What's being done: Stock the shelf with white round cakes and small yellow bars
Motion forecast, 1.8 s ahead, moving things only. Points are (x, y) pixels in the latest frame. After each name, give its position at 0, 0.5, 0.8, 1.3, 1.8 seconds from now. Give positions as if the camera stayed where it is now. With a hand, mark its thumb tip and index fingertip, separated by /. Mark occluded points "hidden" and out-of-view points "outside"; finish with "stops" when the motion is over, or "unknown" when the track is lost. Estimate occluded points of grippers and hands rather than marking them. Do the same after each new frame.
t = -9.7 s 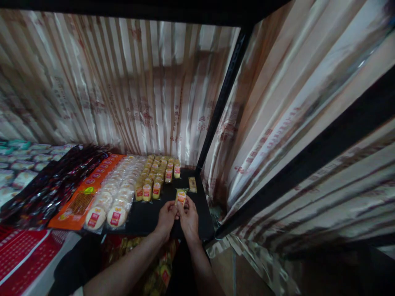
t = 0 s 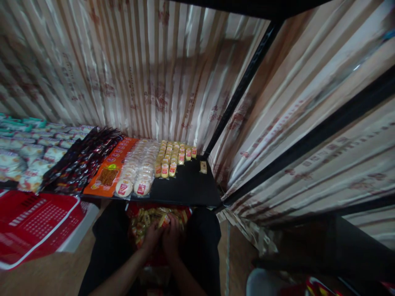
small yellow wrapped bar with red label: (164, 221) (168, 213) (171, 207) (182, 198) (186, 191)
left hand: (167, 225)/(166, 223) (168, 221)/(170, 216) (172, 215)/(173, 211) (180, 204)/(181, 198) (183, 196)/(184, 193)
right hand: (170, 226)/(166, 215) (175, 218)/(173, 207) (176, 214)/(176, 204) (184, 205)/(185, 196) (186, 199)/(188, 191)

